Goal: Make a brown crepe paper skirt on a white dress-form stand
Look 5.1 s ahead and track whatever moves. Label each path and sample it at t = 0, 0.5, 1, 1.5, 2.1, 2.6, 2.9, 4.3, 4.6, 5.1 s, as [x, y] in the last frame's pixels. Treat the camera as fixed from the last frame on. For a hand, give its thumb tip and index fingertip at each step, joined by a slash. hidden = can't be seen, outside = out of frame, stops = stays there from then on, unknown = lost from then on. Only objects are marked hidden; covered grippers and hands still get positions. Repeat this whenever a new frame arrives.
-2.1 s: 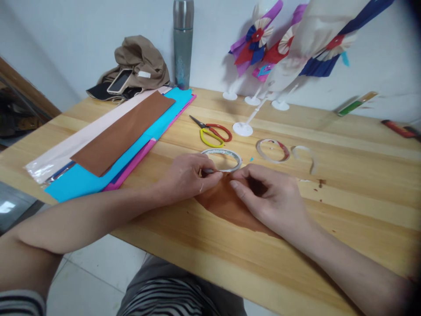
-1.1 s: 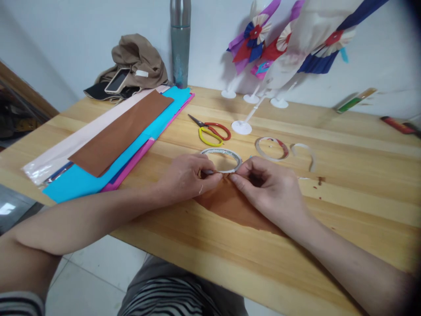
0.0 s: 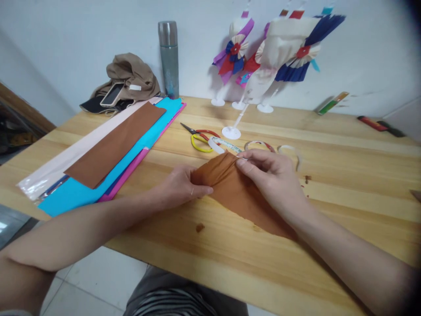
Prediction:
pleated brown crepe paper piece: [237, 188] [238, 191] [225, 210] [223, 211] [223, 201] [222, 201] [222, 202] [225, 194] [223, 197] [224, 199]
white double-sided tape roll: [226, 147] [225, 151] [214, 165] [214, 167] [207, 162] [209, 165] [210, 165] hidden [209, 163] [210, 164]
left hand: [211, 190]/[217, 190] [212, 174]/[208, 154] [215, 180]/[211, 188] [216, 181]/[208, 192] [210, 172]/[200, 186] stops
right hand: [234, 161]/[234, 167] [234, 163]/[233, 170] [224, 181]/[216, 185] [223, 183]/[218, 161] [225, 177]/[228, 175] [221, 180]/[227, 188] [221, 180]/[225, 187] [231, 171]/[236, 179] [226, 174]/[231, 182] [225, 176]/[227, 185]

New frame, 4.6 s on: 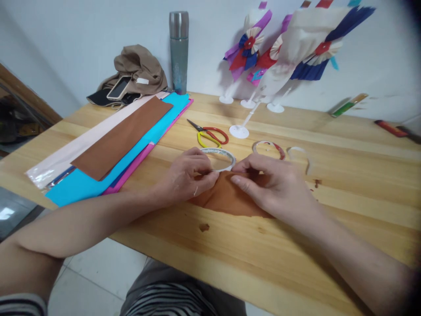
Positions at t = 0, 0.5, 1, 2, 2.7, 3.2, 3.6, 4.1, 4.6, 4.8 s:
right hand: [235, 173]/[239, 181] [233, 175]/[235, 184] [231, 174]/[242, 184] [226, 181]/[235, 189] [230, 178]/[236, 187] [226, 178]/[240, 184] [228, 178]/[236, 184] [227, 178]/[233, 187] [226, 178]/[237, 183] [224, 178]/[236, 178]

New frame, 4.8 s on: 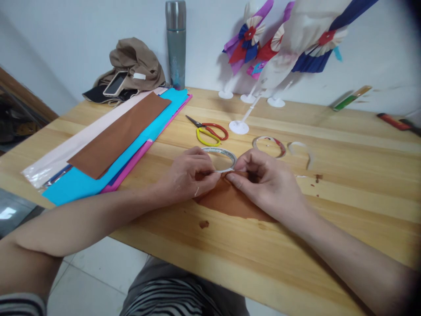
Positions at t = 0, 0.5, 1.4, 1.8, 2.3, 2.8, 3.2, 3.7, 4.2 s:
pleated brown crepe paper piece: [230, 200] [238, 200] [244, 174] [244, 193] [233, 191] [232, 188] [230, 184] [232, 186] [259, 184]
white double-sided tape roll: [218, 161] [219, 155] [240, 124] [230, 147] [219, 156] [213, 155] [212, 155] [214, 152] [239, 136]
left hand: [220, 173]/[209, 185] [227, 186]/[221, 126] [223, 173]/[208, 178] [224, 171]/[229, 144] [225, 179]/[219, 182] [223, 176]/[213, 183] [221, 168]/[208, 182] [223, 169]/[218, 177] [241, 148]/[217, 162]
right hand: [223, 174]/[235, 174] [226, 169]/[230, 173] [251, 145]/[255, 150] [238, 165]/[235, 171] [229, 176]/[222, 177] [230, 172]/[228, 156] [234, 171]/[238, 174] [232, 172]/[238, 181] [255, 151]/[264, 165]

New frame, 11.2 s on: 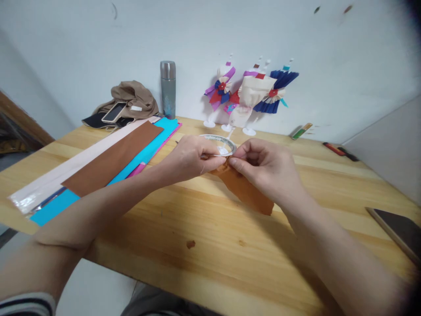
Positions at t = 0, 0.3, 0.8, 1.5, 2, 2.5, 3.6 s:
pleated brown crepe paper piece: [241, 186] [242, 186] [244, 189] [244, 161] [250, 160] [250, 161] [234, 188]
right hand: [226, 160]/[237, 163] [225, 158]/[239, 158] [228, 161]/[228, 162] [250, 141]/[252, 142] [257, 137]/[259, 138] unknown

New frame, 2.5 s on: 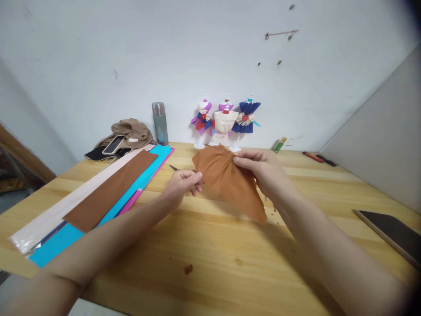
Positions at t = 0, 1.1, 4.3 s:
pleated brown crepe paper piece: [230, 179] [220, 206] [224, 197]
left hand: [202, 170]/[196, 182] [209, 184]/[197, 192] [206, 180]/[200, 189]

